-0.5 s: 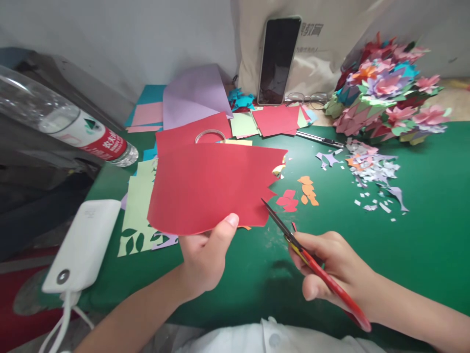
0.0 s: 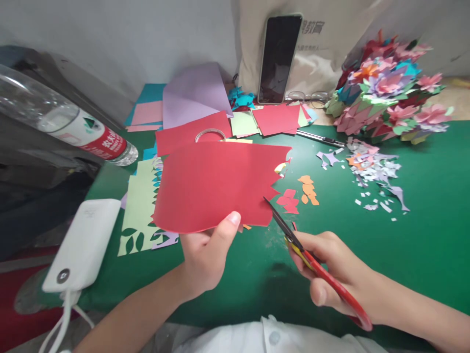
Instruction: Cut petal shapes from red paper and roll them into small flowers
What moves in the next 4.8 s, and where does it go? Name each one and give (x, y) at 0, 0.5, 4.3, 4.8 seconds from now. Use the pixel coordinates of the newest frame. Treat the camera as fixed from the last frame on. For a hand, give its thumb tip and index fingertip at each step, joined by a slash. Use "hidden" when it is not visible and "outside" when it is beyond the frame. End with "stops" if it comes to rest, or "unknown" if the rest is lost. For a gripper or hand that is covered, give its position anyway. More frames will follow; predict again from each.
scissors with red and yellow handles: (305, 255) (301, 265) (299, 245) (297, 247)
left hand: (232, 210)/(239, 214) (242, 209)/(250, 225) unknown
right hand: (313, 301)/(313, 274) (315, 304)/(297, 282) (307, 265)/(295, 267) (308, 269)/(291, 269)

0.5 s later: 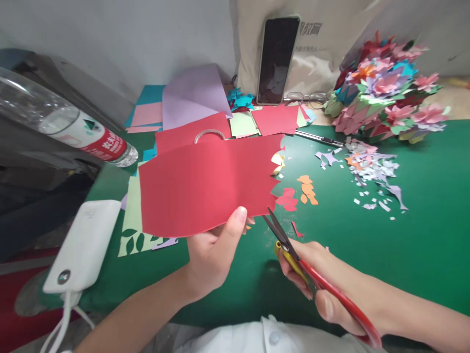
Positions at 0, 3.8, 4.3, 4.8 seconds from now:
red paper sheet with a notched end: (209, 186) hidden hidden (182, 239)
scissors with red and yellow handles: (300, 264) (298, 245) (296, 246) (294, 247)
right hand: (313, 302)/(296, 281) (305, 264)/(294, 267) (307, 268)/(290, 269) (302, 263)/(283, 270)

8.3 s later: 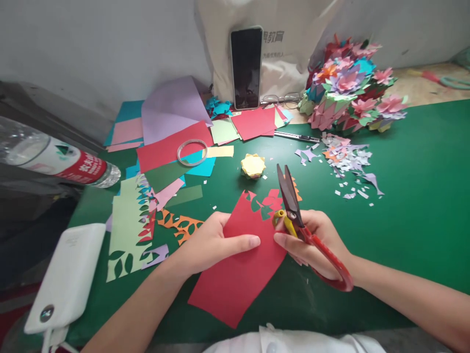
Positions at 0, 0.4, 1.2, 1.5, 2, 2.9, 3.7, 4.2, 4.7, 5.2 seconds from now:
red paper sheet with a notched end: (239, 263) (242, 265) (243, 273) (240, 271) (237, 270) (238, 268) (227, 249) (235, 264) (233, 264) (213, 268)
scissors with red and yellow handles: (302, 227) (301, 226) (292, 237) (298, 227) (300, 185) (288, 231) (291, 237) (295, 241) (295, 236) (294, 232)
left hand: (264, 240)/(263, 236) (262, 230)/(264, 226) (267, 229)/(261, 236) (257, 220)/(253, 229) (256, 219)/(251, 224) (261, 219)/(253, 226) (238, 202)/(233, 191) (252, 217)/(249, 205) (251, 219)/(249, 211) (243, 219)/(250, 202)
right hand: (270, 238)/(285, 246) (274, 227)/(284, 241) (271, 244)/(291, 246) (273, 231)/(286, 241) (285, 199)/(293, 204) (263, 244)/(283, 248) unknown

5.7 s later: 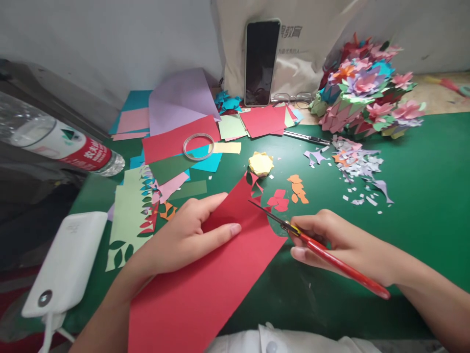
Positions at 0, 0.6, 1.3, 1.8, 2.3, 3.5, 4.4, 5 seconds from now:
red paper sheet with a notched end: (207, 273) (204, 278) (202, 282) (200, 281) (198, 283) (200, 284) (199, 286) (200, 277)
scissors with red and yellow handles: (304, 238) (306, 241) (307, 245) (307, 247) hidden (309, 255) (309, 257) (306, 248)
left hand: (241, 228)/(250, 209) (239, 231)/(242, 221) (239, 238)/(240, 226) (238, 230)/(241, 228) (236, 230)/(232, 246) (236, 233)/(225, 248) (236, 235)/(220, 251) (235, 223)/(229, 237)
right hand: (289, 263)/(318, 252) (296, 263)/(322, 256) (300, 267)/(322, 265) (297, 270)/(320, 266) unknown

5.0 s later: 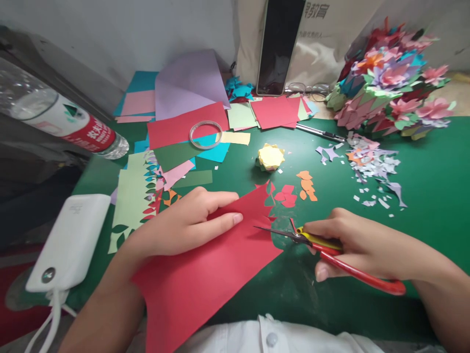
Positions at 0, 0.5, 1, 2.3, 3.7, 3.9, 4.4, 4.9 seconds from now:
red paper sheet with a notched end: (206, 267) (205, 264) (206, 257) (208, 254) (219, 257) (226, 252) (204, 217) (230, 218)
scissors with red and yellow handles: (314, 245) (311, 243) (302, 238) (299, 243) (296, 249) (298, 245) (305, 223) (308, 230)
left hand: (244, 214)/(236, 229) (243, 212)/(236, 229) (243, 200)/(237, 212) (243, 198)/(251, 195) (248, 199)/(266, 190) (245, 195)/(261, 181) (216, 164)/(222, 172) (233, 179)/(240, 168)
right hand: (308, 277)/(329, 259) (306, 273)/(323, 260) (293, 266)/(319, 260) (281, 260)/(307, 262) (277, 253)/(293, 267) (280, 252)/(294, 265) (294, 225)/(300, 246) (316, 228)/(296, 257)

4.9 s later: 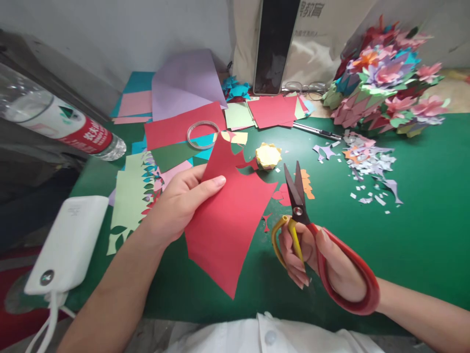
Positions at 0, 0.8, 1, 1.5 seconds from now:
red paper sheet with a notched end: (228, 218) (254, 265) (259, 267) (251, 275)
scissors with red and yellow handles: (305, 227) (353, 218) (352, 218) (330, 215)
left hand: (229, 179)/(237, 168) (265, 227)/(284, 230) (270, 230)/(287, 229) (275, 218)/(273, 228)
right hand: (312, 226)/(293, 255) (289, 226)/(311, 228) (289, 226)/(311, 228) (282, 223)/(302, 220)

